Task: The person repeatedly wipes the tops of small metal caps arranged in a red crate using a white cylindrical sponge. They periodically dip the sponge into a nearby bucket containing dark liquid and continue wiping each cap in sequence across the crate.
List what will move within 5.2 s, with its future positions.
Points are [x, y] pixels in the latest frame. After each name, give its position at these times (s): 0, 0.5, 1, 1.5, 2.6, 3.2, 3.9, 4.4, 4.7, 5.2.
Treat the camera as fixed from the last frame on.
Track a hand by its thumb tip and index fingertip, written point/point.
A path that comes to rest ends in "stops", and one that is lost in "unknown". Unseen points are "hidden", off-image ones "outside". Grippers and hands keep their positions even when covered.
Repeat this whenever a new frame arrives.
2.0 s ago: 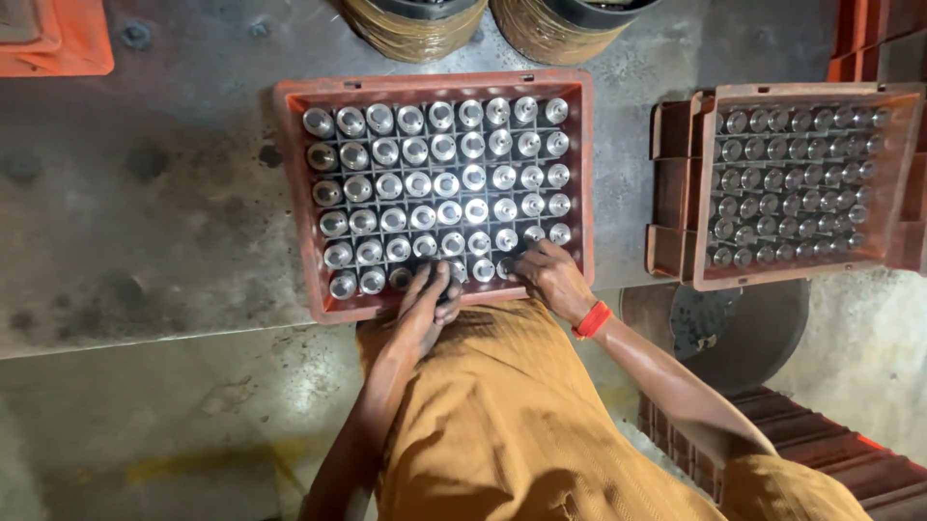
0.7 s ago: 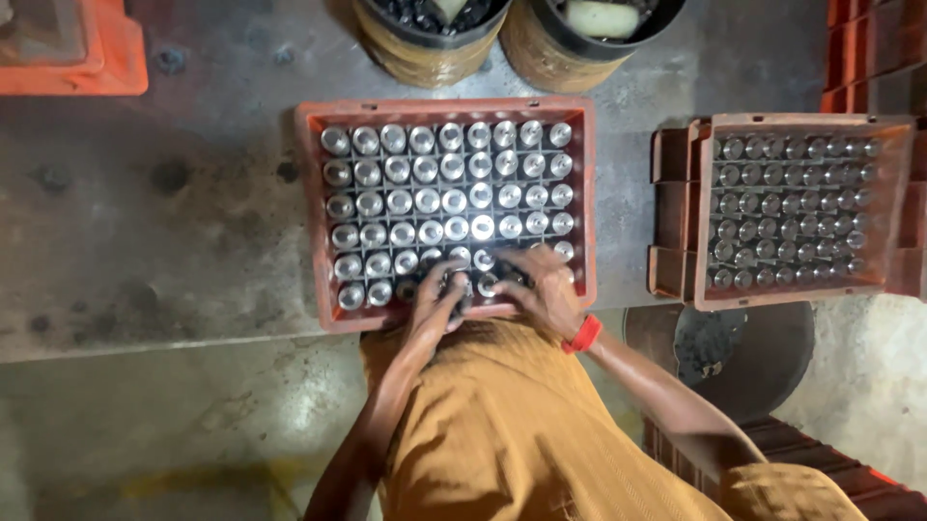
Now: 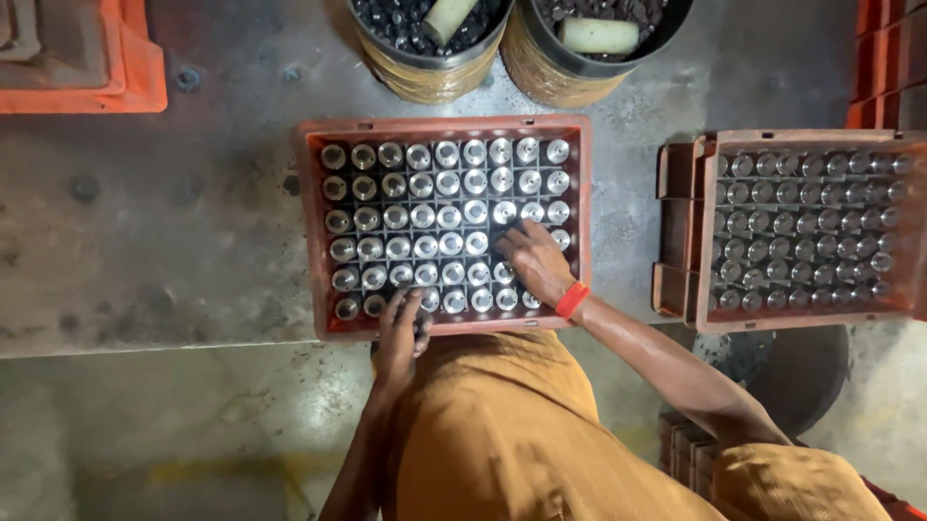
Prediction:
handful of small black caps: [417, 326] [397, 231] [375, 127] [351, 10] [417, 94] [459, 352] [441, 292] [475, 289] [445, 291] [464, 292]
left hand: [417, 293]/[426, 293] [401, 94]/[379, 64] [385, 36]/[366, 28] outside [403, 52]/[417, 62] [468, 326]/[486, 310] [424, 267]/[445, 253] [477, 270]/[483, 259] [441, 267]/[456, 262] [464, 262]/[469, 243]
right hand: [511, 257]/[498, 246] [539, 275]/[534, 256] [520, 300]/[519, 274] [519, 297]/[516, 272] [525, 275]/[525, 259] [474, 340]/[470, 326] [518, 218]/[510, 206] [485, 284]/[481, 265] [530, 194]/[527, 181] [505, 236]/[499, 221]

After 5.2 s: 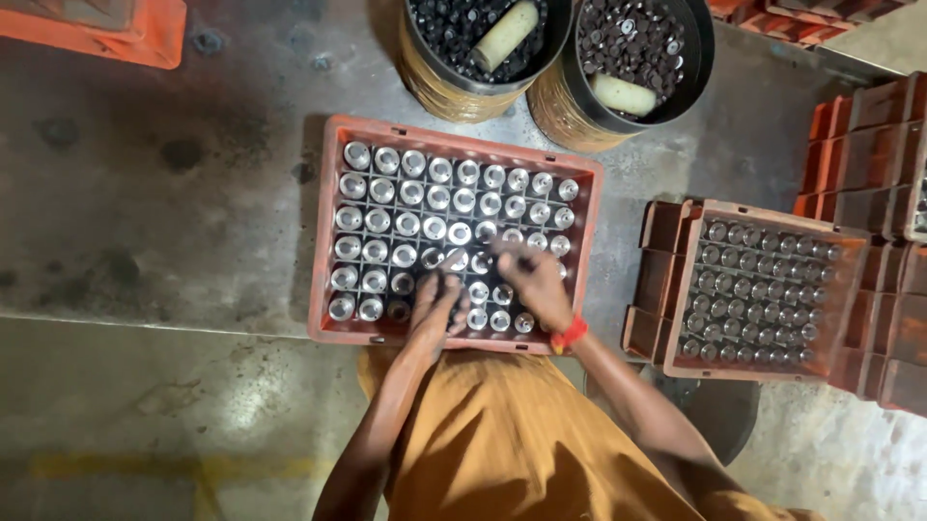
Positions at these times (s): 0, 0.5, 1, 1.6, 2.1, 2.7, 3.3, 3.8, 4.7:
handful of small black caps: [449, 310] [439, 308] [459, 313] [436, 317] [454, 317] [443, 321] [459, 334] [445, 317] [446, 323]
left hand: [456, 280]/[460, 262] [436, 281]/[450, 278] [453, 282]/[460, 272] [429, 287]/[443, 288] [457, 292]/[467, 275] [441, 295]/[454, 297] [459, 303]/[477, 298] [448, 286]/[458, 285] [438, 292]/[453, 300]
right hand: [499, 262]/[493, 246] [517, 188]/[513, 177] [488, 278]/[481, 262] [552, 194]/[553, 183] [515, 242]/[514, 228] [531, 218]/[522, 210] [510, 296]/[507, 282] [524, 246]/[528, 234] [527, 279]/[519, 263]

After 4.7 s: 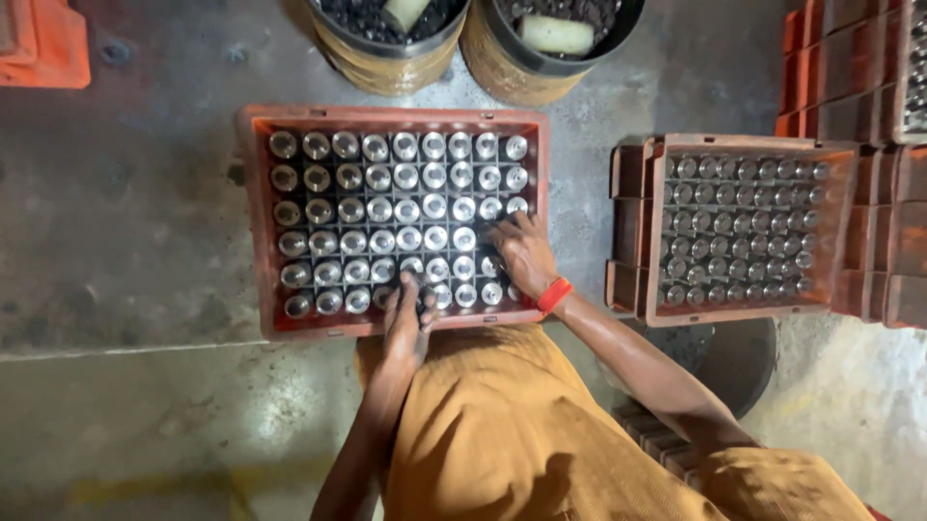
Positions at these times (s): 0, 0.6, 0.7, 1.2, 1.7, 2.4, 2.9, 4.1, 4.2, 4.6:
white cylindrical sponge: [407, 10] [407, 10] [407, 10] [407, 10] [407, 10] [407, 10] [407, 10] [407, 10] [407, 10] outside
handful of small black caps: [422, 304] [431, 310] [431, 309] [457, 313] [435, 324] [477, 328] [451, 323] hidden hidden hidden
left hand: [407, 274]/[426, 280] [430, 288]/[436, 278] [424, 288]/[432, 285] [465, 293]/[468, 279] [428, 297]/[435, 293] [485, 308]/[490, 295] [445, 298]/[457, 293] [464, 273]/[468, 271] [454, 235]/[454, 227] [405, 22]/[399, 18]
right hand: [498, 247]/[488, 232] [505, 281]/[501, 265] [499, 284]/[490, 266] [489, 297]/[485, 266] [504, 311]/[500, 298] [487, 326]/[484, 305] [519, 277]/[507, 258] [516, 301]/[509, 295] [507, 302]/[505, 285] [573, 279]/[573, 265]

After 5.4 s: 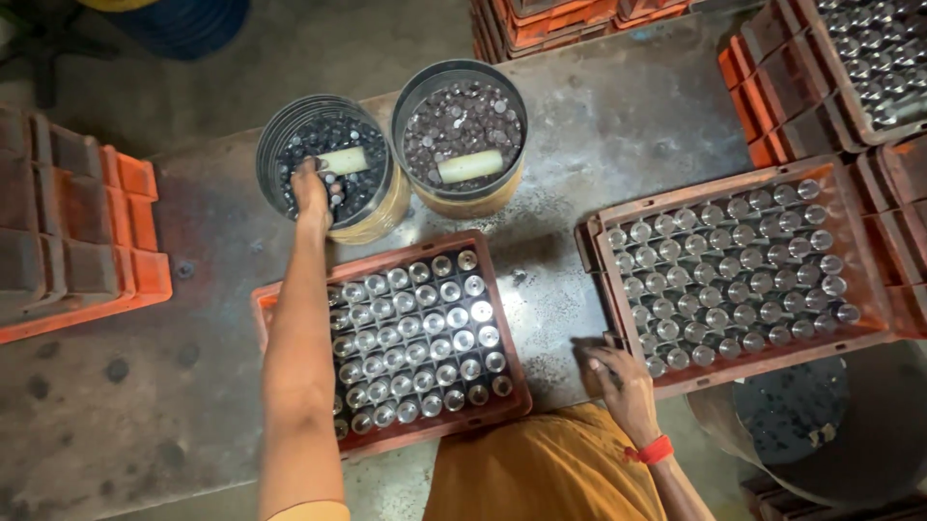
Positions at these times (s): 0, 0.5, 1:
handful of small black caps: [330, 191] [333, 186] [367, 211]
left hand: [306, 139]/[326, 152] [298, 171]/[318, 163] [334, 178]/[356, 180]
right hand: [594, 364]/[592, 350] [580, 363]/[576, 350] [565, 369]/[562, 353]

